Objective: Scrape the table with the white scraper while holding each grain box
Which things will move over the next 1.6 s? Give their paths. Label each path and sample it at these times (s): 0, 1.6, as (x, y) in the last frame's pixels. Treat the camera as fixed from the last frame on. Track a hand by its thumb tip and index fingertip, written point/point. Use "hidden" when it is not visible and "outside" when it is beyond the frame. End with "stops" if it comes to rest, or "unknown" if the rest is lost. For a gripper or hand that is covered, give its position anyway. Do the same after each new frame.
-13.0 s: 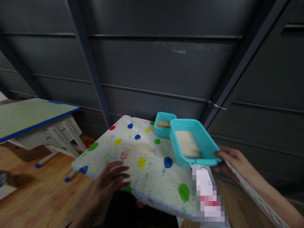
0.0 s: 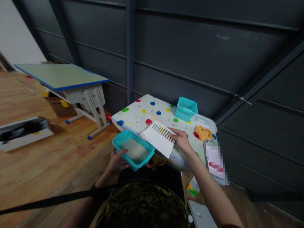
white slotted scraper: (159, 138) (158, 128)
right hand: (167, 134)/(165, 130) (164, 125)/(162, 121)

